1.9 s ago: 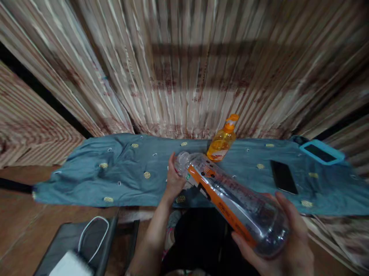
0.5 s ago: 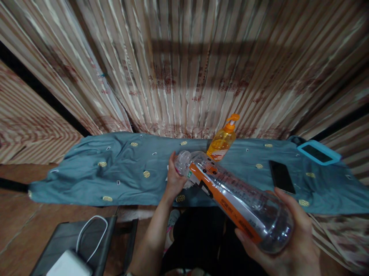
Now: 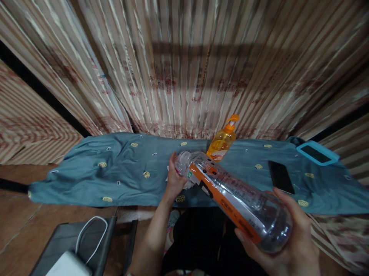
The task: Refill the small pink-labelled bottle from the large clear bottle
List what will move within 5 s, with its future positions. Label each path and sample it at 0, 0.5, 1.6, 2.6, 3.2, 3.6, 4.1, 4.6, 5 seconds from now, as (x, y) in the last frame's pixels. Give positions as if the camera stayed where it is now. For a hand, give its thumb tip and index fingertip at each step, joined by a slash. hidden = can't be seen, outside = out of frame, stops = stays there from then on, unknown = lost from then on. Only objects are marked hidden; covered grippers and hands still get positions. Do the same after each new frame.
large clear bottle with orange label: (238, 201) (237, 201) (236, 203) (231, 206) stops
right hand: (239, 222)/(280, 191) (240, 223)/(279, 191) (238, 223)/(282, 194) (232, 230)/(277, 200) (235, 230)/(277, 196) (235, 232)/(277, 196) (235, 230)/(281, 197) stops

